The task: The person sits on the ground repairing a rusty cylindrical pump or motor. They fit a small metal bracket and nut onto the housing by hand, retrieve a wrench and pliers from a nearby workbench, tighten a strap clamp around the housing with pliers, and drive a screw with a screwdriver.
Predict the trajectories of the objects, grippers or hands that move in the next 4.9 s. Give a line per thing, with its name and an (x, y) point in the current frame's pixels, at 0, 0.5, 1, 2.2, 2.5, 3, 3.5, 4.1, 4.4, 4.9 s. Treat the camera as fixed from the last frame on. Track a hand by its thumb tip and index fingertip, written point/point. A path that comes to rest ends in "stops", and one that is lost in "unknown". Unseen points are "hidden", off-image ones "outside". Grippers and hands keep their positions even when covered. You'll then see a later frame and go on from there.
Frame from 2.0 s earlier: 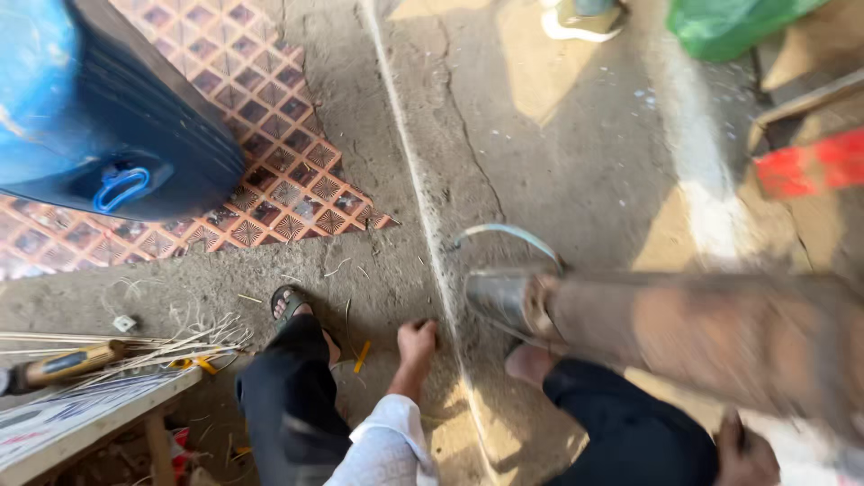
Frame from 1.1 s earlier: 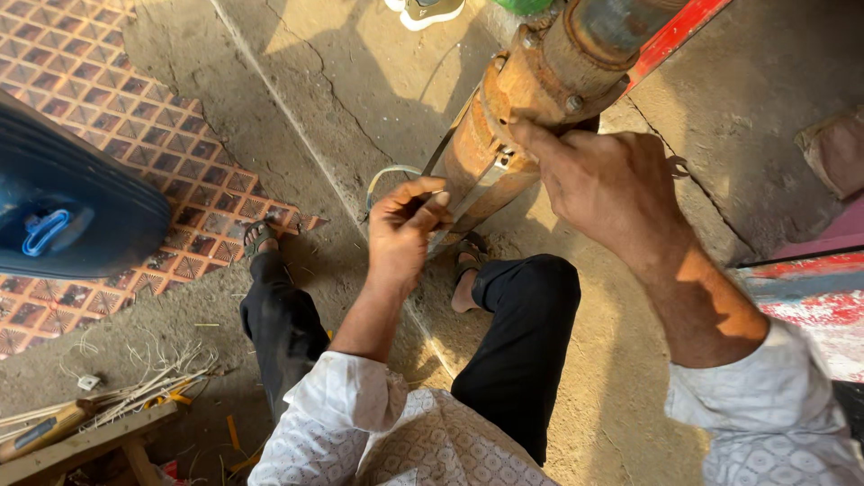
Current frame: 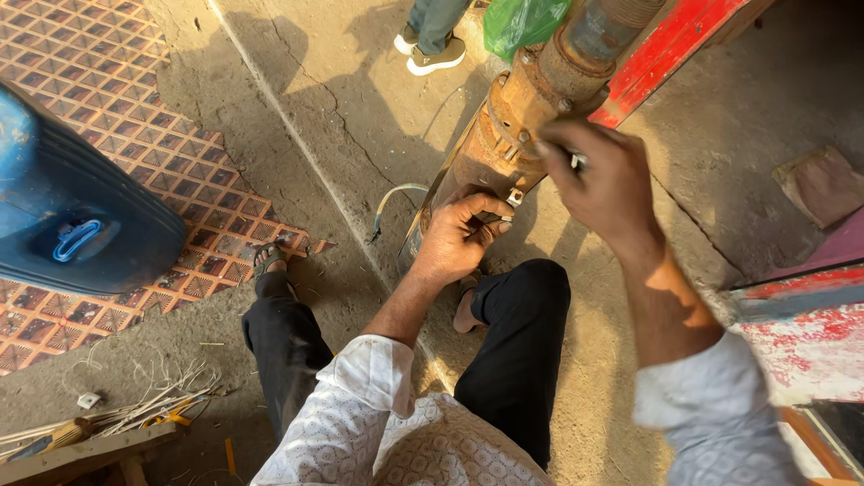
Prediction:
thin metal strap with a square holed end bracket: (514, 197) (499, 231) (502, 238) (504, 243) (503, 244) (498, 247) (495, 248) (494, 255) (487, 268) (484, 280)
small metal nut: (506, 219) (482, 225) (490, 233) (494, 238) (496, 238) (492, 240) (487, 242) hidden hidden hidden
left hand: (505, 228)/(507, 213) (478, 230)/(482, 219) (482, 233)/(484, 222) (490, 244)/(490, 230) (489, 241)/(491, 232) (490, 240)/(490, 231) (485, 242)/(488, 232) (484, 265)/(487, 249) (477, 276)/(482, 259) (472, 291)/(470, 263)
right hand: (546, 153)/(548, 141) (495, 247)/(494, 237) (498, 253)/(497, 249) (500, 257)/(498, 251) (499, 258)/(498, 253) (493, 261)/(493, 256) (489, 262)/(489, 256) (490, 264)/(495, 254) (483, 275)/(490, 265) (480, 289)/(484, 276)

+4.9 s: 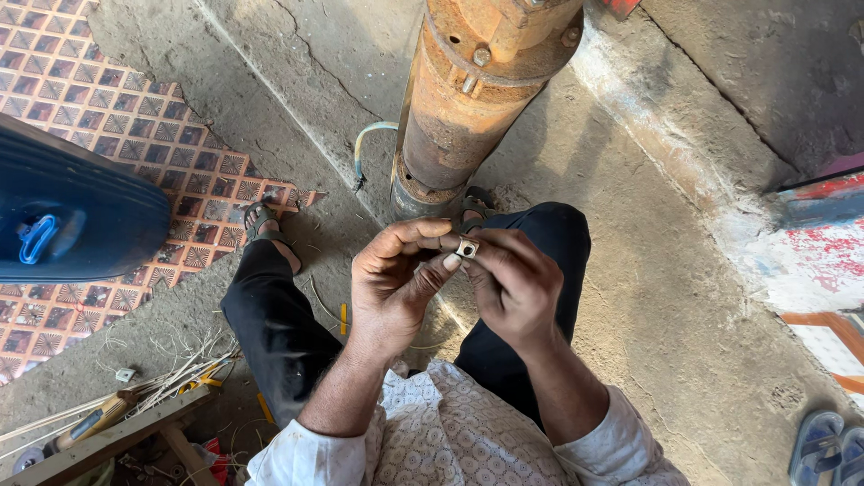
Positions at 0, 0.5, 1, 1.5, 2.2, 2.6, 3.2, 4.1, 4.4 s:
thin metal strap with a square holed end bracket: (467, 248) (471, 250) (471, 242) (468, 275) (478, 293) (478, 293) (486, 284) stops
small silver open-ended wrench: hidden (494, 304) (486, 313) (486, 326) hidden hidden hidden hidden hidden
left hand: (454, 263)/(448, 229) (461, 263)/(460, 244) (461, 259)/(464, 231) (458, 291)/(468, 272) (460, 295)/(475, 285) (460, 302)/(473, 286) (466, 293)/(467, 284) (464, 285)/(470, 270) (470, 286)/(472, 253)
right hand: (466, 256)/(469, 241) (485, 256)/(477, 244) (488, 254)/(476, 240) (479, 285)/(478, 276) (478, 306)/(485, 290) (476, 311)/(490, 292) (480, 296)/(493, 281) stops

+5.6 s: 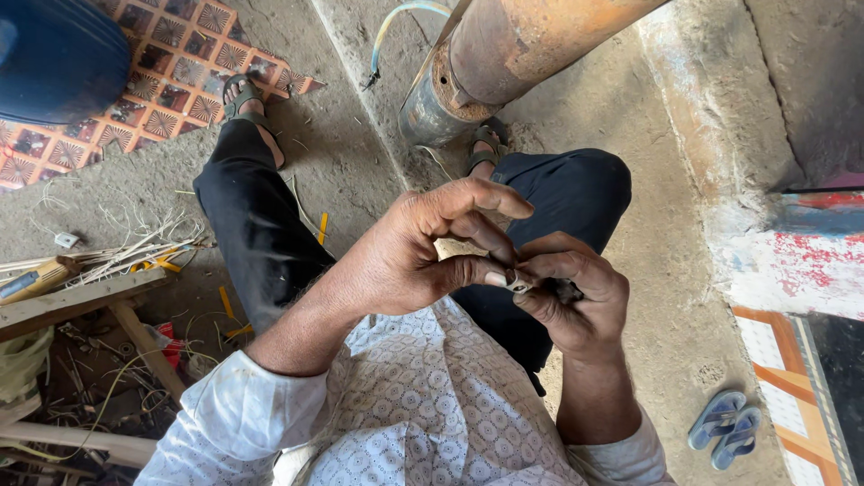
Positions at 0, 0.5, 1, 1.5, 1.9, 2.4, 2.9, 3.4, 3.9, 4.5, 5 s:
thin metal strap with a square holed end bracket: (520, 282) (532, 223) (517, 209) (517, 202) (523, 195) (520, 188) (532, 151) (532, 148) (528, 137) (514, 152) (426, 109)
small silver open-ended wrench: hidden (524, 273) (515, 266) (515, 260) (511, 259) (505, 261) (507, 237) (506, 235) (523, 213) (530, 193) (547, 186)
left hand: (502, 278)/(523, 214) (510, 216)/(514, 142) (501, 203)/(508, 138) (499, 194)/(514, 138) (506, 196)/(519, 126) (496, 190)/(509, 119) (512, 160)/(518, 95) (515, 154)/(533, 130) (508, 144)/(521, 114) (495, 150)/(510, 142) (419, 94)/(438, 80)
right hand: (517, 296)/(525, 269) (532, 242)/(537, 215) (520, 227)/(528, 213) (521, 218)/(521, 205) (530, 214)/(527, 202) (529, 207)/(525, 195) (540, 171)/(539, 154) (546, 164)/(538, 152) (539, 145)/(528, 130) (523, 153)/(539, 144) (635, 115)/(608, 122)

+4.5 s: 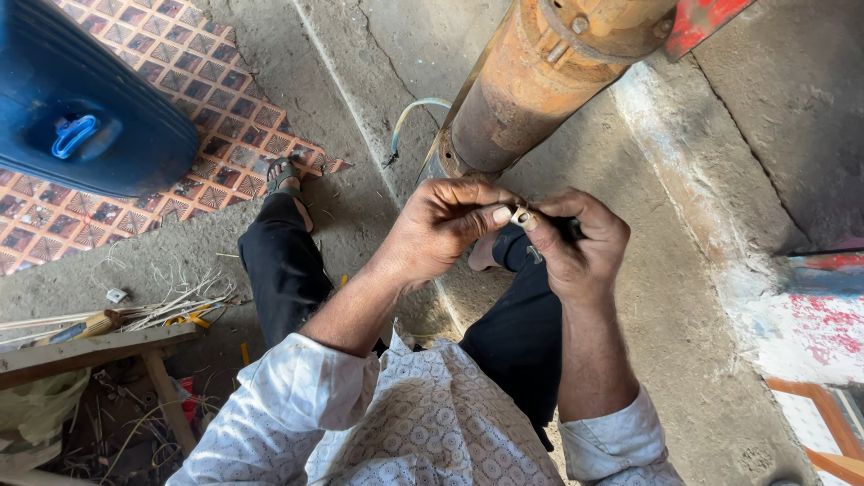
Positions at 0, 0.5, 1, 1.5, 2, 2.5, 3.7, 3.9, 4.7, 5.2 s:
thin metal strap with a square holed end bracket: (522, 217) (448, 184) hidden hidden hidden hidden (540, 201) (543, 191) (543, 232) (546, 234)
small silver open-ended wrench: (539, 251) (555, 245) (516, 298) (352, 231) outside outside stops
red-handled screwdriver: hidden hidden hidden outside outside hidden (597, 257) (643, 253) (745, 306) (749, 321)
left hand: (506, 215)/(518, 209) (442, 173)/(459, 162) (454, 177)/(456, 175) outside outside outside (492, 217)/(482, 181) (541, 205)/(547, 181) (539, 248)/(538, 225) (542, 249)/(541, 227)
right hand: (531, 218)/(544, 210) (625, 187)/(602, 192) (512, 255)/(497, 253) (362, 217)/(356, 218) outside outside (583, 271)/(573, 244) (633, 278)/(649, 246) outside outside/(861, 357)

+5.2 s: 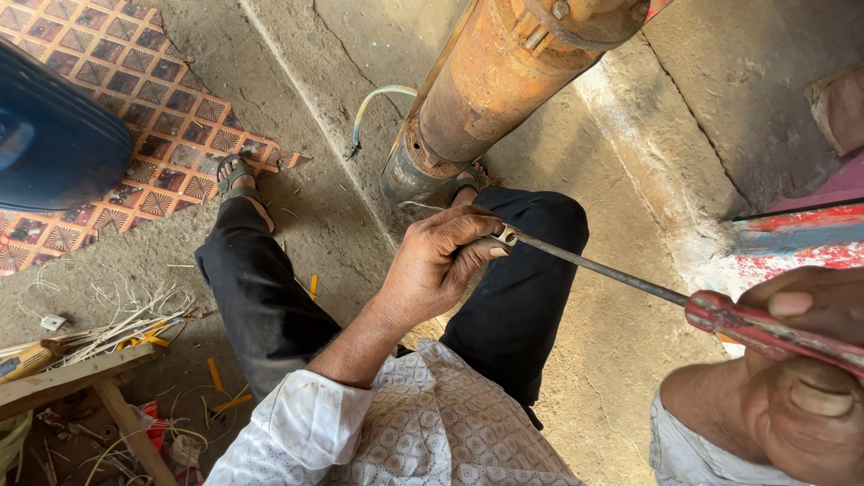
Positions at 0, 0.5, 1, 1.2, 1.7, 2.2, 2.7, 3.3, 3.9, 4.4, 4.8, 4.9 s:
thin metal strap with a square holed end bracket: (506, 236) (513, 248) (515, 259) (510, 252) (504, 224) (494, 276) hidden hidden hidden hidden hidden hidden
red-handled screwdriver: (694, 306) (638, 266) (641, 219) (626, 183) (663, 218) (647, 259) outside outside outside outside stops
left hand: (503, 253)/(501, 231) (509, 268)/(503, 245) (514, 279)/(508, 259) (510, 275)/(502, 259) (499, 243)/(497, 233) (500, 321)/(495, 269) (406, 280)/(399, 223) outside outside outside outside outside
right hand: (821, 364)/(786, 326) (757, 285)/(712, 260) (822, 140)/(733, 146) (779, 88)/(724, 92) (849, 171)/(770, 185) (808, 223)/(719, 260) (414, 227)/(412, 202) (267, 335)/(237, 315) (327, 260)/(315, 248) (333, 241)/(334, 230) (325, 250)/(329, 240) (327, 255)/(330, 244)

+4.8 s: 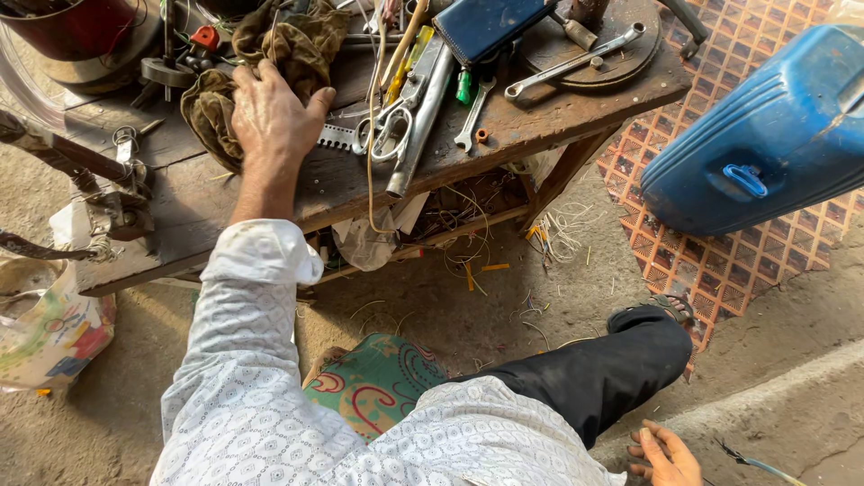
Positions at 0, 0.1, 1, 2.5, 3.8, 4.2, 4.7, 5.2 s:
pliers with dark green handles: (417, 78) (417, 78) hidden outside outside outside outside outside
left hand: (331, 94)/(261, 71) (315, 97)/(258, 67) (509, 68)/outside outside outside outside outside outside
right hand: (646, 424)/(646, 422) (640, 425)/(641, 422) (639, 449)/(638, 448) outside outside outside outside outside

